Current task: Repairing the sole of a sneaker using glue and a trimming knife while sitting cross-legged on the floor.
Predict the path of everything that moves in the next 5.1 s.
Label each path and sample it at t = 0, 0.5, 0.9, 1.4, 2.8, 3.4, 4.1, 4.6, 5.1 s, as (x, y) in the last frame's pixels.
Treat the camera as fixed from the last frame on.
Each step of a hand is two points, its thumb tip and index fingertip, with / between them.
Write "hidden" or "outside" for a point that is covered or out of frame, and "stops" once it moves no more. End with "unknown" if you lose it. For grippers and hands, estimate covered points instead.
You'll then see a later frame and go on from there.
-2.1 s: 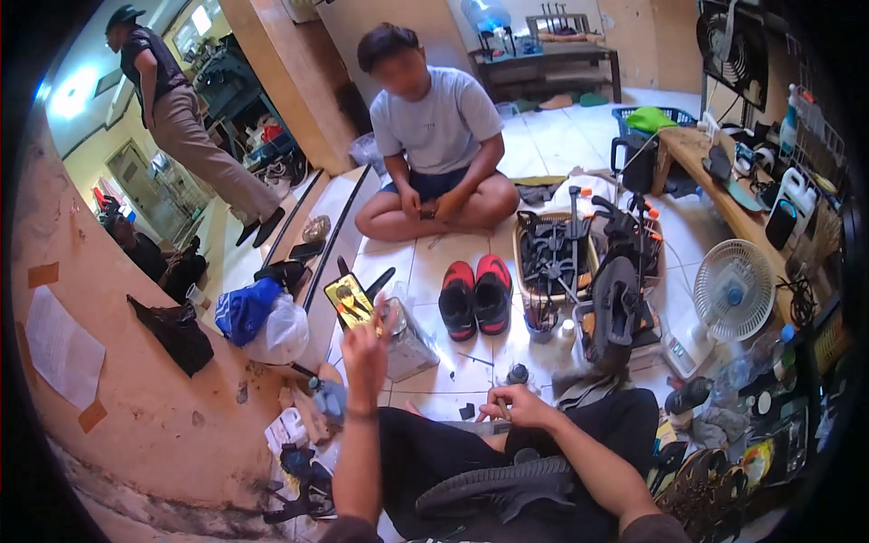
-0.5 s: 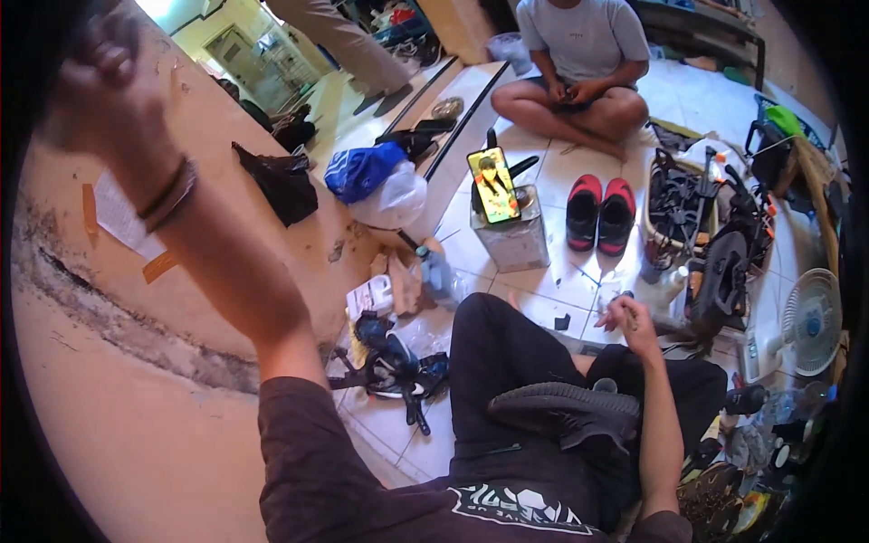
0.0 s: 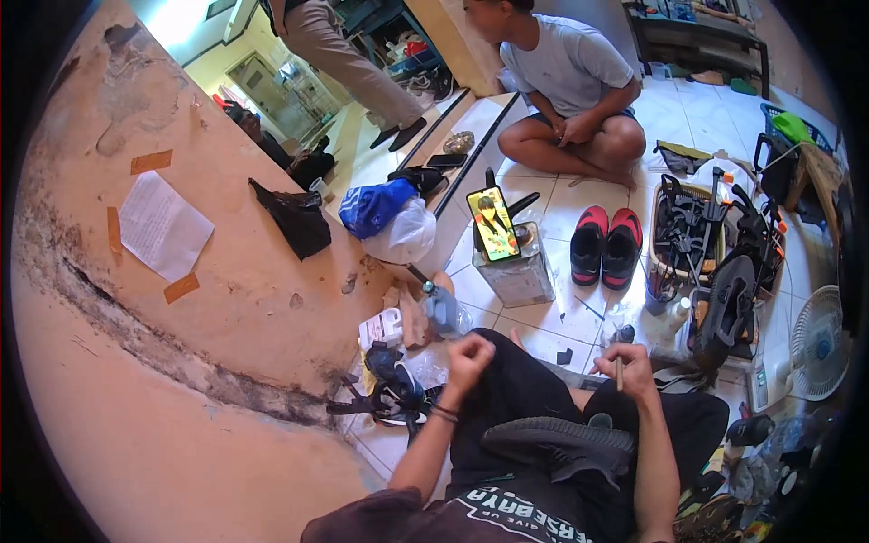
wooden-handled palette knife: (619, 369) (602, 378) (600, 379) (595, 380) (569, 390) (584, 381) (582, 375) (584, 372) (596, 373)
left hand: (485, 342)/(481, 347) (509, 362)/(508, 364) (509, 360)/(505, 362) (515, 357)/(510, 359) (549, 376)/(568, 365) (561, 379)/(575, 362) (564, 375)/(571, 360) (544, 366)/(544, 355) (487, 350)/(484, 353)
right hand: (597, 363)/(599, 367) (581, 375)/(583, 377) (581, 380)/(587, 379) (579, 387)/(577, 382) (557, 395)/(557, 378) (567, 384)/(557, 376) (566, 379)/(556, 373) (569, 376)/(559, 371) (579, 373)/(571, 372)

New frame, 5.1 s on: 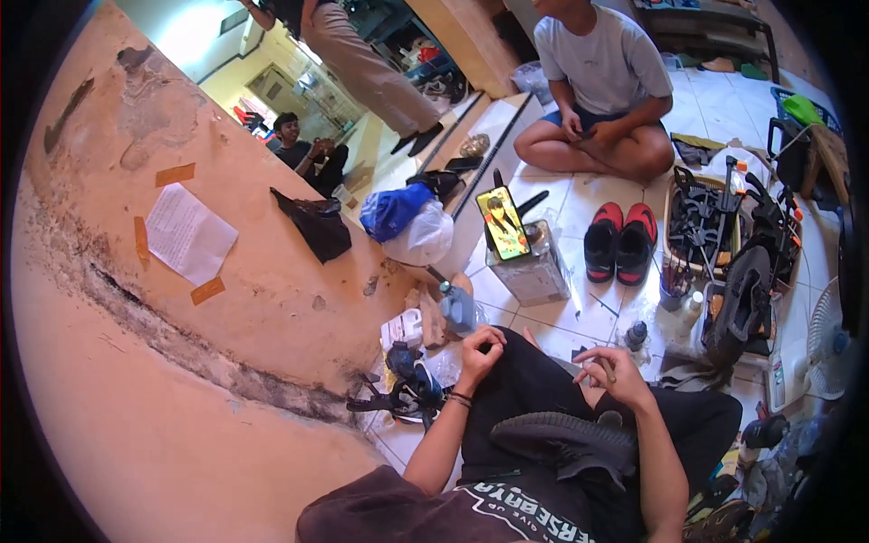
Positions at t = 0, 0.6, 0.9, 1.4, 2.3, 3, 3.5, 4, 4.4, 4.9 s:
dark gray knit sneaker: (566, 443) (574, 438) (563, 449) (566, 446) (563, 445) (558, 444) (543, 443) stops
wooden-handled palette knife: (603, 365) (666, 375) (649, 398) (626, 412) (629, 409) (657, 390) (572, 427) (576, 431) stops
left hand: (500, 344)/(496, 347) (508, 428)/(514, 401) (502, 448)/(512, 422) (500, 447)/(514, 421) (502, 446)/(515, 421) (513, 442)/(525, 419) (514, 448)/(525, 424) (513, 450)/(525, 427) (515, 451)/(527, 430) (520, 453)/(529, 431)
right hand: (586, 365)/(578, 364) (652, 370)/(650, 363) (629, 403)/(636, 399) (609, 417)/(627, 414) (611, 417)/(629, 416) (660, 383)/(657, 385) (558, 425)/(572, 420) (558, 429)/(571, 426) (566, 425)/(575, 428) (560, 430)/(569, 430)

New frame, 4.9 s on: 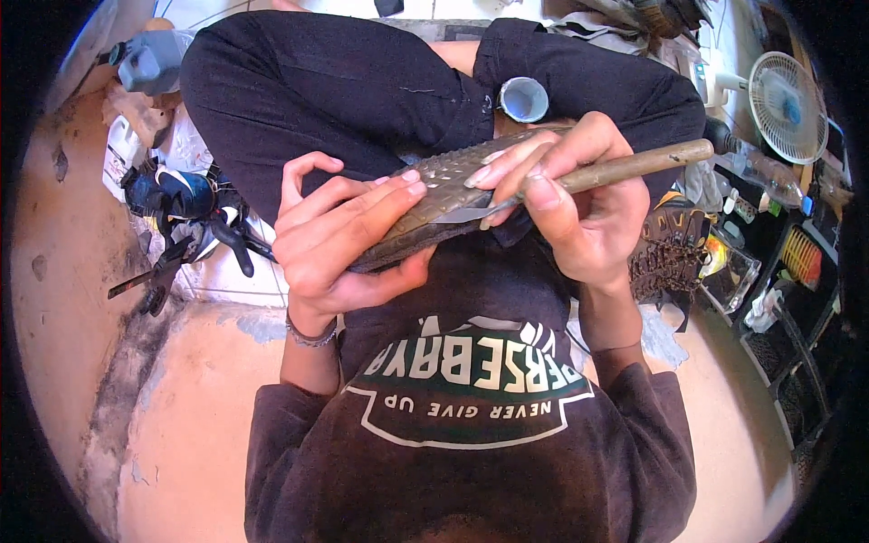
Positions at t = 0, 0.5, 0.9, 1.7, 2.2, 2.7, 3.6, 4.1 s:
wooden-handled palette knife: (573, 182) (595, 170) (573, 177) (582, 157) (582, 148) (581, 150) (594, 153) (573, 157)
left hand: (418, 235)/(419, 191) (412, 232)/(418, 184) (429, 230)/(429, 185) (417, 227)/(419, 179) (428, 221)/(429, 170) (419, 228)/(420, 171) (423, 229)/(426, 178) (423, 229)/(426, 178)
right hand: (525, 180)/(538, 170) (557, 162)/(568, 156) (533, 169)/(546, 164) (556, 147)/(567, 142) (543, 141)/(552, 140) (554, 135)/(560, 137) (569, 135)/(579, 143) (527, 148)/(541, 150)

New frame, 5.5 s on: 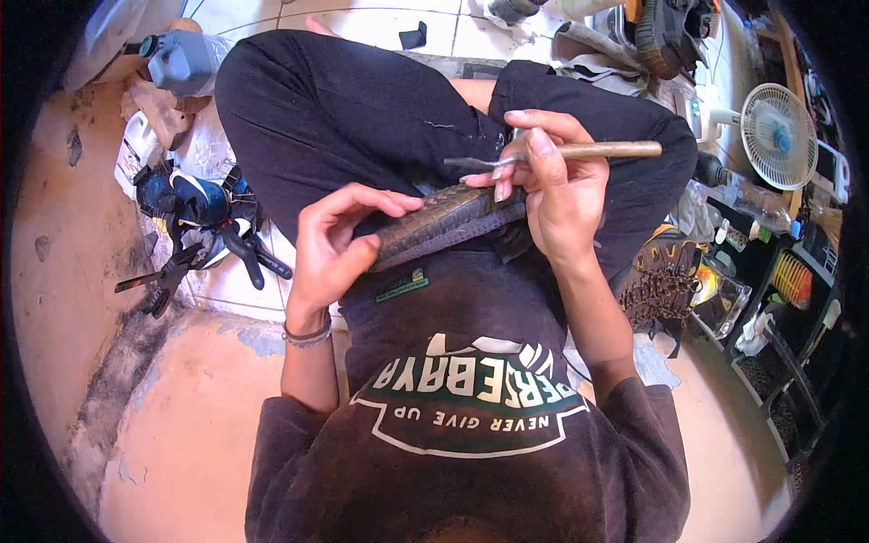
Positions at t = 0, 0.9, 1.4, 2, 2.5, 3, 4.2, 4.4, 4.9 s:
dark gray knit sneaker: (455, 220) (499, 238) (554, 218) (440, 151) (343, 106) (420, 131) (348, 147) stops
wooden-handled palette knife: (554, 153) (637, 247) (701, 197) (613, 109) (469, 47) (648, 124) (629, 99) (622, 119) (622, 121)
left hand: (391, 236)/(398, 216) outside/(246, 440) (101, 357)/(242, 264) outside (295, 16)/outside (339, 18)/(332, 3) (263, 44)/(277, 29) (267, 44)/(281, 26) (269, 42)/(284, 26)
right hand: (530, 137)/(508, 128) (521, 237)/(550, 169) (641, 181)/(645, 88) (499, 53)/(509, 16) (405, 36)/(415, 26) (630, 75)/(621, 67) (627, 93)/(617, 93) (618, 98)/(617, 106) (617, 98)/(608, 106)

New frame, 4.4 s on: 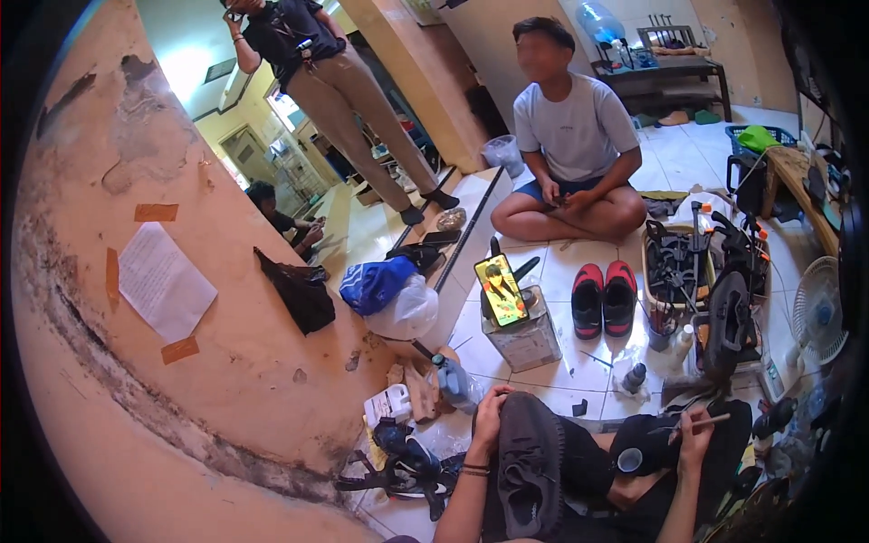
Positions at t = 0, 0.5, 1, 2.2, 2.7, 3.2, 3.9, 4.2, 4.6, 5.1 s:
dark gray knit sneaker: (530, 462) (529, 462) (503, 474) (502, 470) (504, 473) (520, 471) (533, 465) (535, 461) (533, 468) (525, 464)
wooden-handled palette knife: (690, 425) (690, 426) (676, 423) (646, 455) (661, 451) (664, 452) (652, 460) (656, 452) (657, 462) (679, 443)
left hand: (503, 396)/(511, 389) (504, 395)/(512, 389) (476, 387)/(487, 382) (476, 385)/(484, 376) (478, 394)/(484, 384) (492, 397)/(499, 392) (507, 400)/(513, 395) (509, 396)/(517, 393) (510, 402)/(518, 396) (496, 387)/(507, 382)
right hand: (684, 413)/(687, 418) (683, 413)/(682, 421) (656, 424)/(657, 423) (634, 459)/(641, 453) (647, 455)/(652, 452) (654, 452)/(659, 453) (642, 462)/(649, 460) (645, 457)/(651, 456) (658, 453)/(662, 457) (681, 434)/(680, 438)

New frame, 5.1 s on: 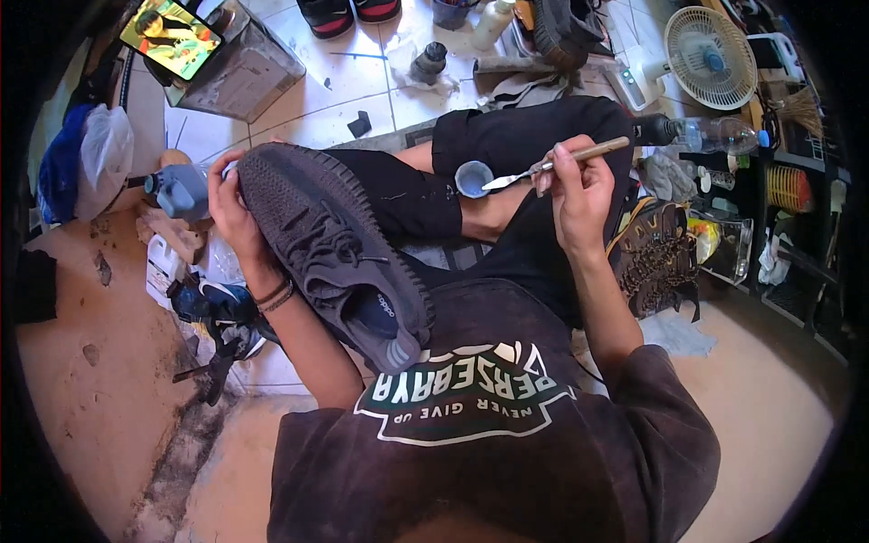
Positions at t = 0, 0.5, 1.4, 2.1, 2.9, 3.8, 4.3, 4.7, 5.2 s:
dark gray knit sneaker: (333, 247) (333, 255) (331, 257) (331, 260) (332, 254) (338, 248) (344, 240) (345, 263) (345, 263)
wooden-handled palette knife: (557, 163) (496, 180) (517, 164) (540, 165) (533, 164) (572, 94) stops
left hand: (227, 173)/(239, 154) (225, 180)/(234, 159) (220, 184)/(233, 165) (254, 182)/(258, 167) (255, 175)/(259, 159) (258, 171)/(262, 156) (271, 166)/(264, 157) (302, 245)/(301, 174) (242, 180)/(234, 162)
right hand: (557, 150)/(555, 155) (485, 187)/(494, 178) (506, 163)/(508, 162) (530, 154)/(540, 171) (523, 154)/(529, 168) (567, 85)/(567, 87) (560, 93)/(559, 98) (551, 91)/(550, 99) (560, 89)/(553, 97)

